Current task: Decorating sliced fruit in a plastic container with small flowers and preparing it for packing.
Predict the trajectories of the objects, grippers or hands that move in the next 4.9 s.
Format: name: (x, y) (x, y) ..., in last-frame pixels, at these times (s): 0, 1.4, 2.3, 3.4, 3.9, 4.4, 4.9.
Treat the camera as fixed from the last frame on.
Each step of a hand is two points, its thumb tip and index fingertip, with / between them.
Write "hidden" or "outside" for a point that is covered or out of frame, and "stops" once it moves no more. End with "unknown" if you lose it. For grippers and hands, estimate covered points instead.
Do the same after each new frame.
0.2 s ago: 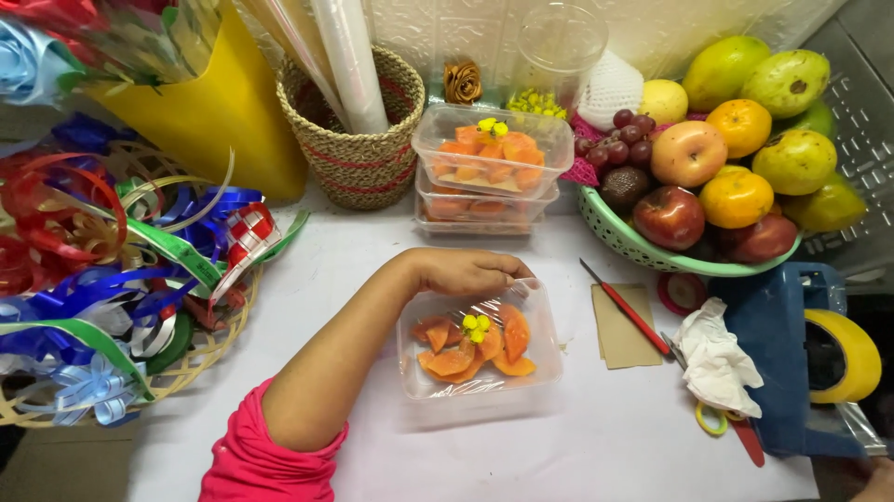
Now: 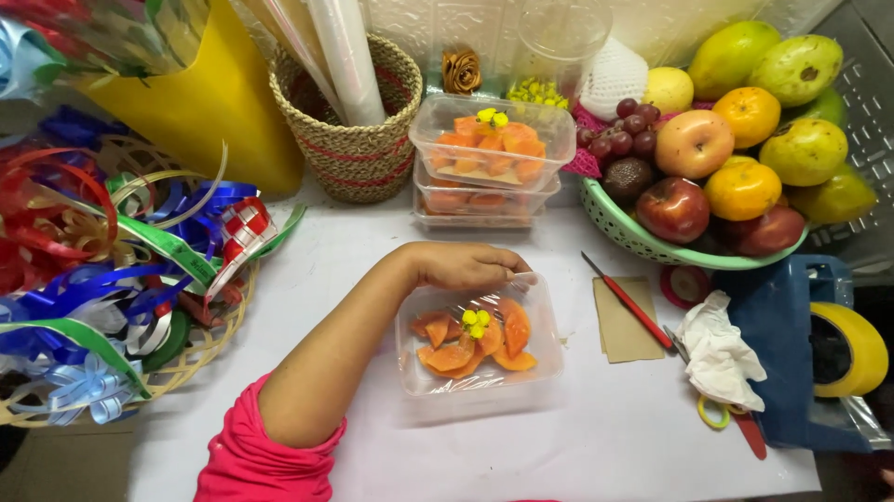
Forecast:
left hand: (513, 275)/(533, 288) (516, 276)/(520, 291) (516, 278)/(536, 278) (516, 280)/(522, 282) (516, 280)/(521, 286) (516, 282)/(521, 289) (512, 277)/(515, 282)

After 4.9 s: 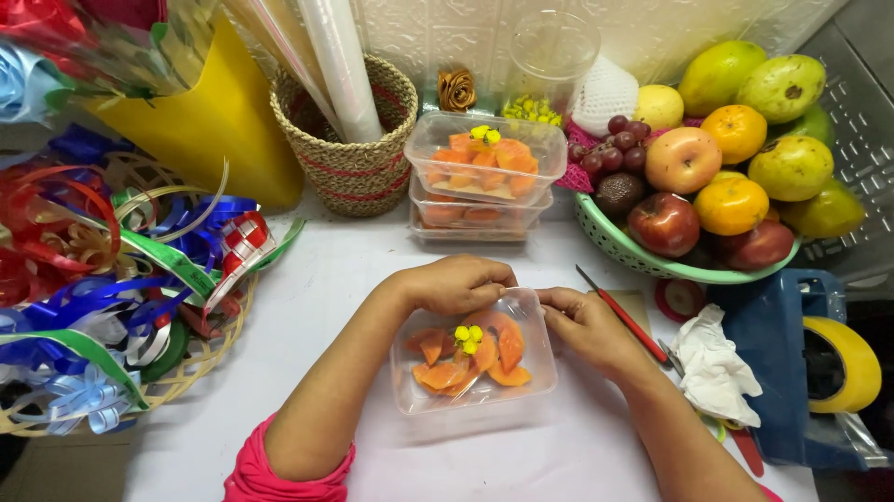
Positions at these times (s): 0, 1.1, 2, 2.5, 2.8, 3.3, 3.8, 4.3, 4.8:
left hand: (505, 292)/(508, 297) (503, 294)/(505, 301) (426, 251)/(437, 250) (366, 351)/(389, 296) (369, 339)/(393, 283) (367, 336)/(394, 283) (358, 335)/(387, 283) (406, 312)/(427, 284) (417, 308)/(438, 285)
right hand: (534, 312)/(518, 304) (552, 300)/(531, 283) (550, 297)/(529, 275) (563, 296)/(525, 283) (566, 292)/(524, 278) (562, 298)/(530, 276) (573, 300)/(535, 277) (579, 302)/(543, 280) (579, 302)/(544, 281)

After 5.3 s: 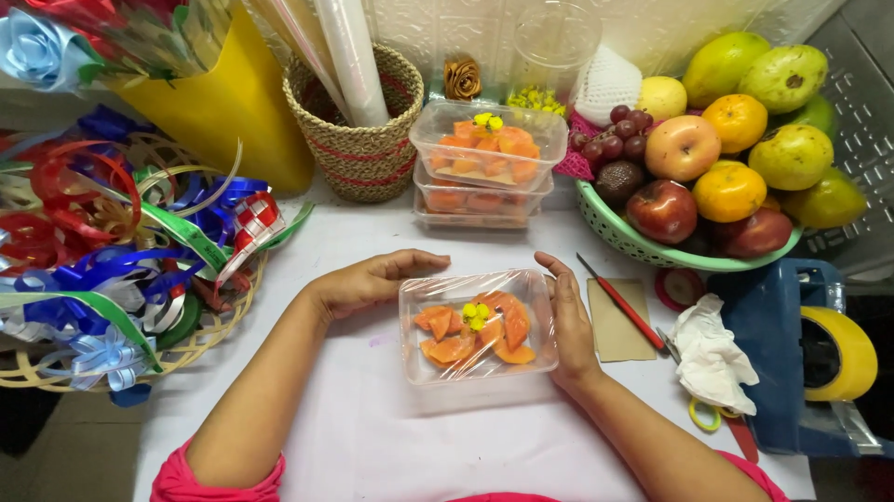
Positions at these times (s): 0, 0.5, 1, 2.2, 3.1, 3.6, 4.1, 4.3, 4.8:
clear film-wrapped container of papaya slices with yellow flowers: (478, 332) (478, 332) (477, 333) (481, 317) (478, 318) (480, 314) (480, 303) stops
left hand: (419, 286)/(442, 264) (412, 291)/(411, 291) (406, 294)/(410, 287) (407, 301)/(419, 279) (404, 303)/(423, 271) (399, 295)/(404, 244) (403, 289)/(412, 251) (400, 285)/(412, 256) (399, 287)/(412, 258)
right hand: (571, 281)/(540, 262) (569, 282)/(543, 262) (565, 281)/(538, 261) (573, 276)/(550, 255) (575, 277)/(553, 256) (567, 270)/(543, 247) (582, 263)/(541, 240) (594, 268)/(544, 242) (588, 273)/(547, 246)

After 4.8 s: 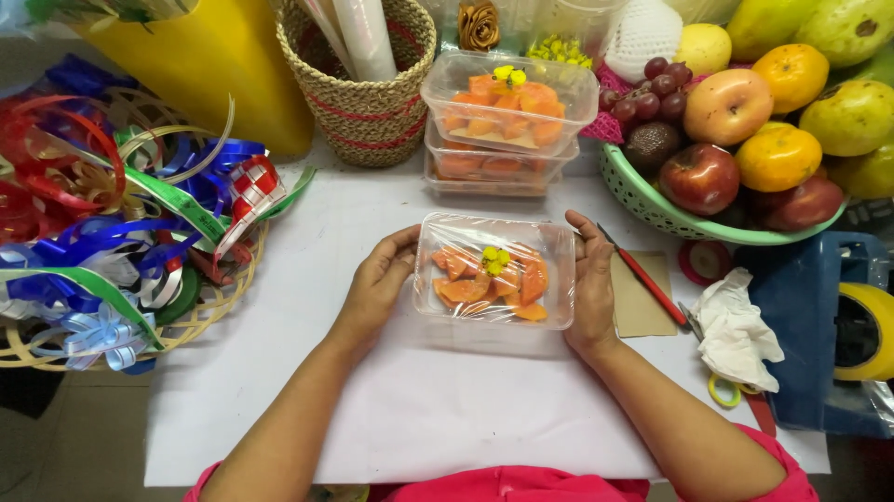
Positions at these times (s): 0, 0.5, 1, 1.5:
left hand: (410, 259)/(422, 228) (394, 242)/(412, 211) (431, 345)/(406, 234) (422, 335)/(414, 246)
right hand: (615, 246)/(568, 216) (602, 244)/(559, 214) (567, 354)/(572, 203) (551, 354)/(567, 212)

